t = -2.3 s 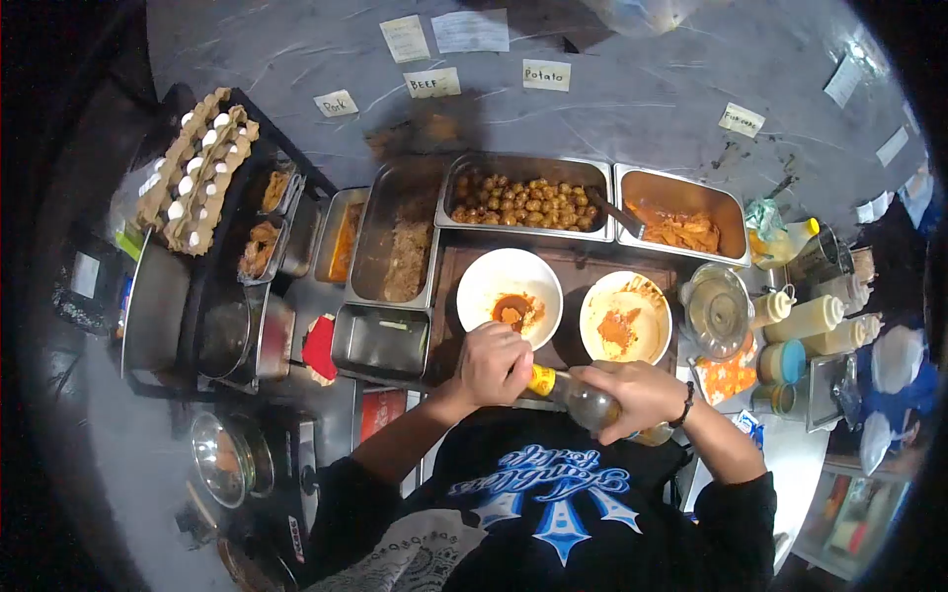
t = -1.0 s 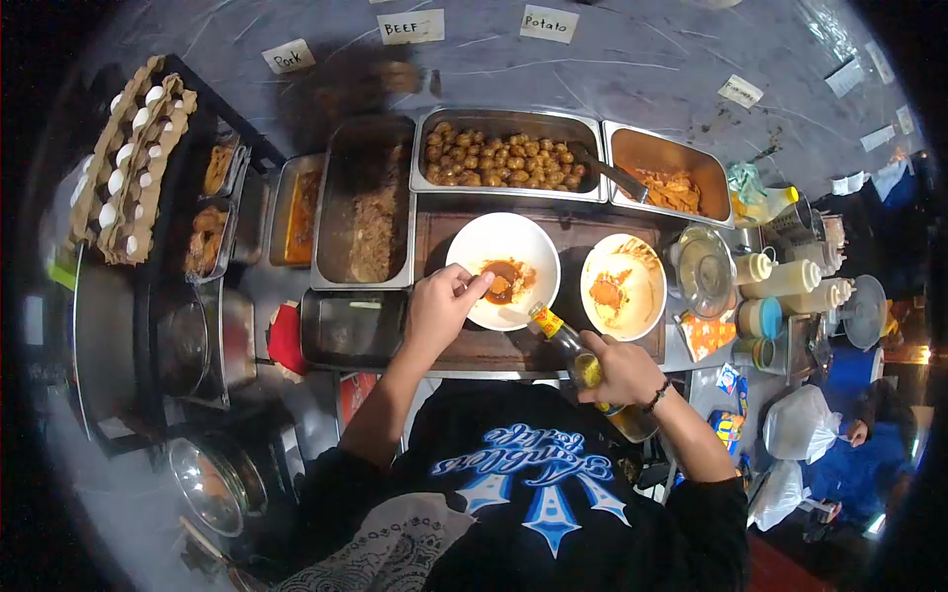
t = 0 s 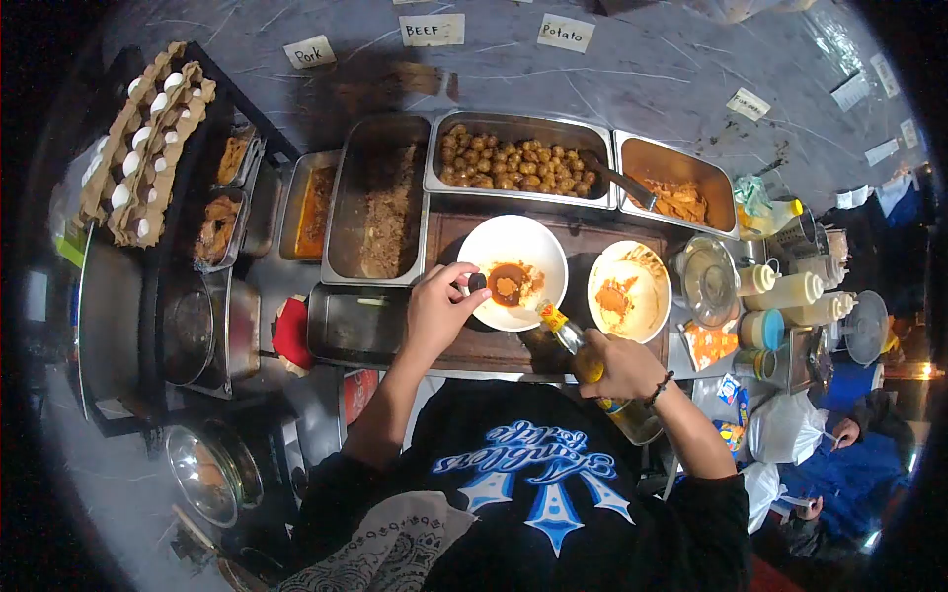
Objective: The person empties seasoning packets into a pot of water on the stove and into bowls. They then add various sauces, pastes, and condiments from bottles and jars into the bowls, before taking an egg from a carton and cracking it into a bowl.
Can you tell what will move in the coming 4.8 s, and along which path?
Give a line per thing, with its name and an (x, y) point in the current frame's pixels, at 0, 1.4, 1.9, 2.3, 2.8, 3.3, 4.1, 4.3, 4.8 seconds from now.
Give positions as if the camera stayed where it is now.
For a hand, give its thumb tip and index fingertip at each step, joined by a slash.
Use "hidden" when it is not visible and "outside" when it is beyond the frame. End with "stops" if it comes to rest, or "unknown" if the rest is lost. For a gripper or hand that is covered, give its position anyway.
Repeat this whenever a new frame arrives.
glass oil bottle with yellow neck label: (601, 374) (683, 378) (689, 379) (695, 375) (693, 359) (638, 352) (45, 321) (59, 292) (50, 290)
small black bottle cap: (477, 281) (527, 281) (544, 289) (557, 292) (656, 300) (563, 338) hidden hidden hidden
left hand: (485, 294)/(475, 272) (531, 296)/(528, 272) (548, 304)/(543, 278) (562, 306)/(554, 283) (657, 316)/(656, 292) (569, 358)/(570, 332) (217, 566)/(205, 555) (199, 570)/(193, 556) (187, 496)/(198, 484)
right hand: (585, 391)/(593, 343) (673, 395)/(684, 341) (679, 391)/(686, 342) (685, 388)/(687, 345) (688, 383)/(692, 329) (646, 389)/(632, 315) unknown

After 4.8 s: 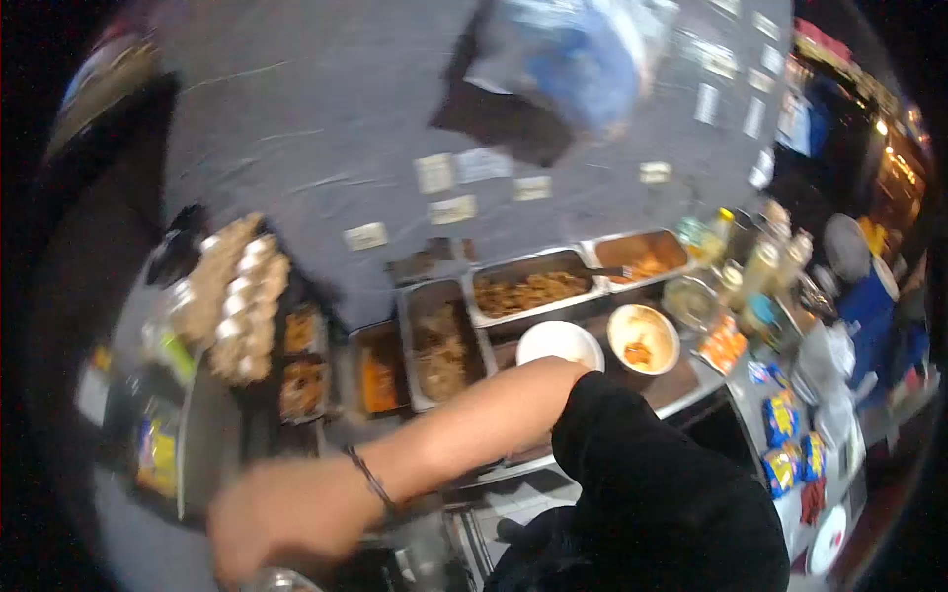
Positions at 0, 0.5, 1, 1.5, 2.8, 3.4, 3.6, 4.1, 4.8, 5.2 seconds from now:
dark sauce squeeze bottle: hidden (797, 229) (797, 229) hidden hidden hidden hidden (634, 318) (603, 324) (699, 294)
left hand: (360, 553)/(376, 535) (758, 367)/(773, 372) (805, 390)/(803, 396) outside (715, 363)/(708, 361) (701, 349)/(698, 338) (690, 371)/(691, 356) (588, 454)/(584, 444) (534, 535)/(522, 530) (531, 543)/(528, 535)
right hand: (275, 553)/(238, 552) (669, 478)/(638, 490) (689, 437)/(645, 428) (642, 477)/(590, 444) (695, 244)/(699, 221) (676, 238)/(677, 218) (734, 220)/(740, 203) (666, 321)/(631, 299) (648, 326)/(616, 303) (713, 309)/(696, 286)

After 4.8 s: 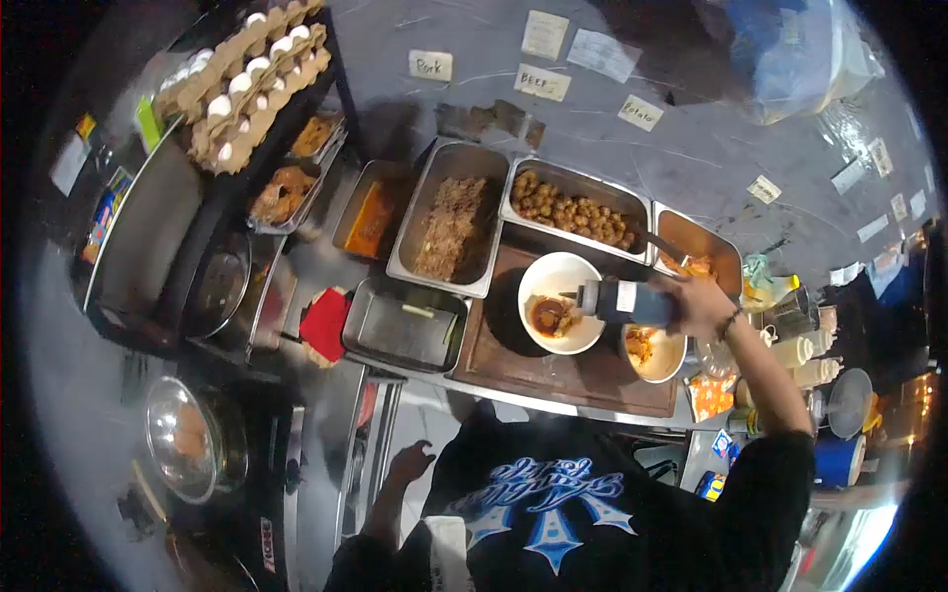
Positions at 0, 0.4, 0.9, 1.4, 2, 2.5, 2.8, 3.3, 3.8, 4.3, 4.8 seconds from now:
dark sauce squeeze bottle: (640, 303) (742, 348) (745, 346) (747, 341) (736, 344) (737, 335) (738, 336) (730, 340) (733, 371) (778, 359) (736, 325)
left hand: (436, 457)/(428, 446) (429, 461)/(432, 450) (428, 456)/(427, 448) (433, 449)/(432, 440) (438, 450)/(435, 444) (429, 456)/(431, 445) (437, 443)/(437, 439) (451, 446)/(449, 440) (490, 446)/(490, 441) (504, 446)/(506, 442) (476, 464)/(475, 455)
right hand: (675, 334)/(659, 287) (740, 364)/(741, 329) (748, 358)/(744, 340) (743, 354)/(740, 340) (734, 350)/(732, 339) (731, 348)/(731, 338) (735, 346)/(733, 336) (733, 351)/(730, 334) (728, 409)/(740, 378) (782, 383)/(784, 347) (719, 338)/(715, 325)

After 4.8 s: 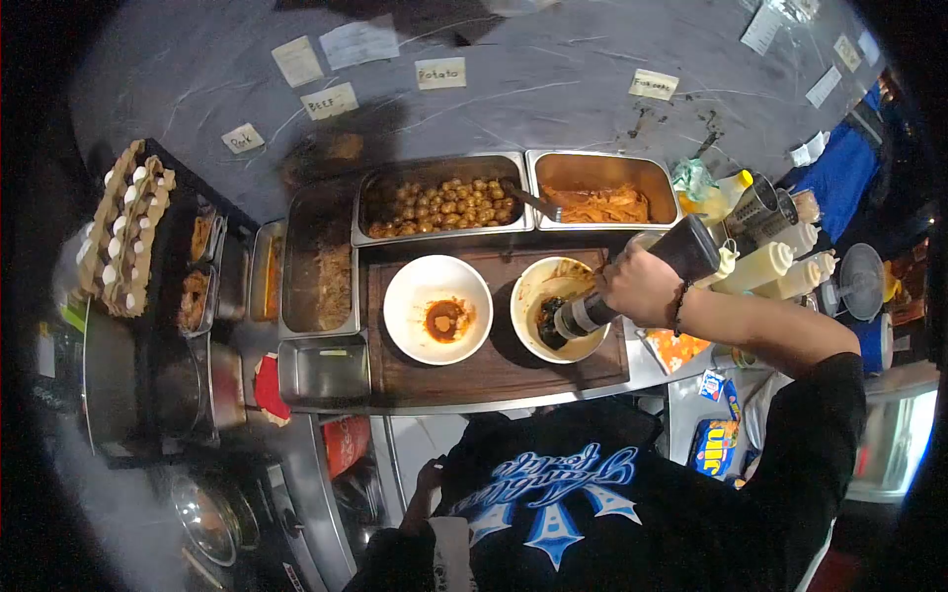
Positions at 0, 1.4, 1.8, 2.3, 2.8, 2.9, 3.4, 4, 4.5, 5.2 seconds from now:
dark sauce squeeze bottle: (644, 277) (646, 351) (763, 282) (809, 194) (778, 222) stops
glass jar of yellow paste: hidden hidden (694, 209) (694, 209) (694, 209) (694, 209) (688, 207) (697, 220) (705, 231) (574, 384)
left hand: (447, 471)/(445, 463) (408, 447)/(412, 443) (437, 432)/(437, 428) (479, 454)/(473, 447) (479, 448)/(472, 439) (479, 450)/(471, 441) (484, 459)/(475, 449) (487, 469)/(475, 458) (469, 458)/(455, 449) (578, 393)/(554, 340)
right hand: (629, 297)/(619, 281) (659, 389)/(673, 356) (746, 314)/(772, 283) (808, 197)/(826, 191) (783, 229)/(801, 219) (790, 227)/(804, 219) (679, 211)/(699, 197) (678, 198)/(686, 172) (704, 228)/(714, 186) (635, 417)/(639, 367)

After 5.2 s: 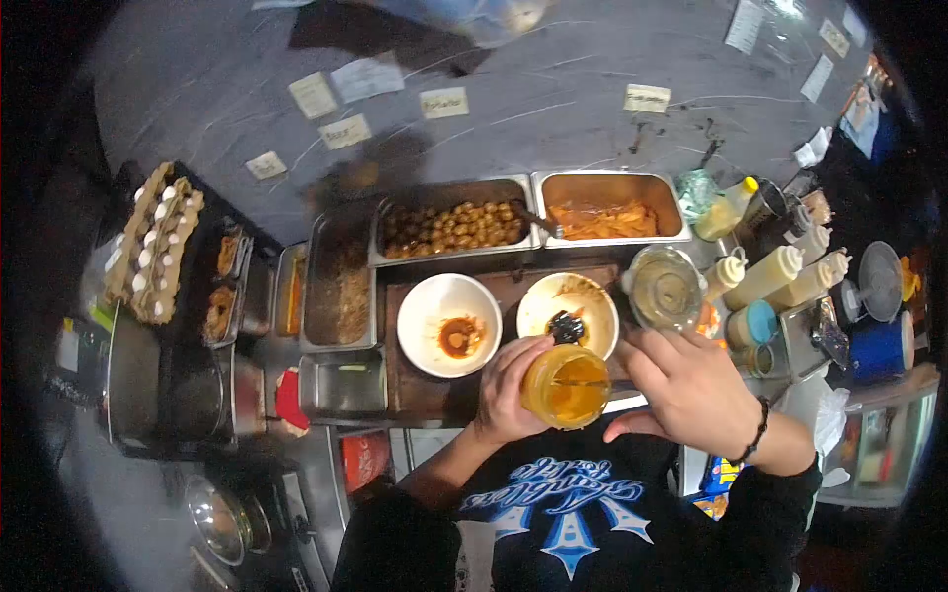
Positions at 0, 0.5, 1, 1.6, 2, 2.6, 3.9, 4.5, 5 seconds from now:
glass jar of yellow paste: (564, 386) (437, 414) (421, 418) (420, 407) (411, 393) (395, 373) (440, 385) (622, 350) (727, 211)
metal spoon: (590, 383) (433, 443) (431, 420) (435, 411) (452, 405) (478, 347) (470, 374) hidden hidden
left hand: (573, 398)/(544, 344) (451, 423)/(403, 374) (428, 414)/(381, 385) (413, 402)/(380, 381) (406, 391)/(375, 372) (403, 386)/(361, 360) (453, 410)/(409, 363) (630, 397)/(587, 317) (542, 362)/(471, 352)
right hand: (620, 415)/(617, 364) (491, 473)/(482, 459) (475, 443)/(478, 426) (472, 429)/(465, 417) (486, 404)/(482, 415) (512, 379)/(508, 368) (482, 408)/(511, 343) (625, 391)/(663, 285) (719, 215)/(748, 174)

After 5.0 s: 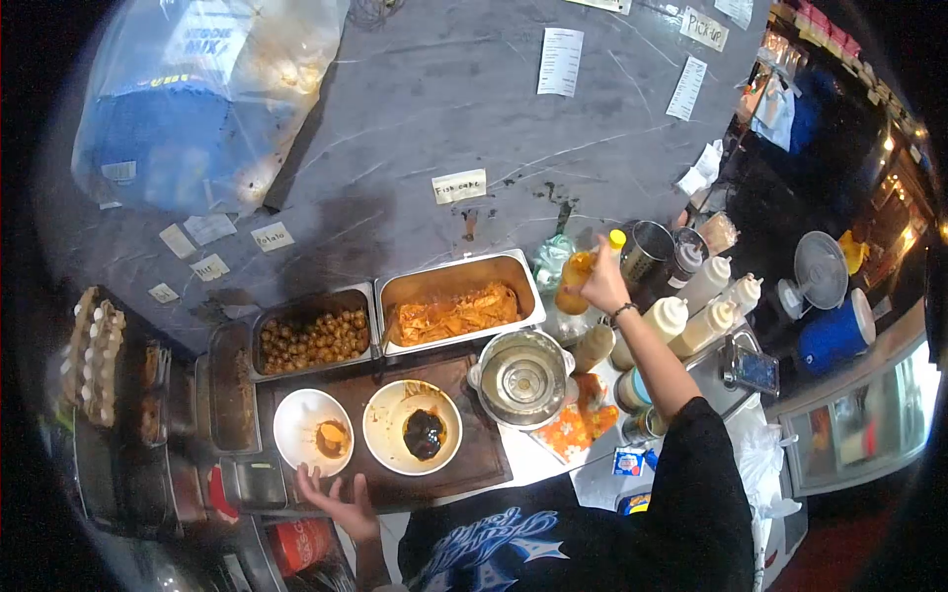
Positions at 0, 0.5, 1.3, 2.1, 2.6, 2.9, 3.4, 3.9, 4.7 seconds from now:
glass jar of yellow paste: (578, 281) (555, 302) stops
clear plastic bottle of pale yellow sauce: (592, 276) (597, 277) (624, 271) (310, 447) (243, 458) (264, 448) (269, 429) (272, 425) (220, 436)
yellow bottle cap: (616, 238) (624, 235) (670, 229) (492, 459) (450, 473) (418, 482) (353, 497) (353, 497) hidden
left hand: (358, 474)/(299, 466) (382, 474)/(324, 469) (468, 476)/(450, 444) (278, 458)/(260, 420) (237, 459)/(219, 431) (250, 453)/(243, 428) (253, 437)/(249, 412) (252, 431)/(252, 409) (210, 433)/(201, 408)
right hand: (567, 289)/(600, 234) (590, 248)/(600, 223) (641, 233)/(662, 226) (479, 473)/(487, 451) (379, 463)/(381, 438) (283, 480)/(259, 444) (276, 440)/(270, 420) (277, 433)/(272, 419) (301, 431)/(308, 390)

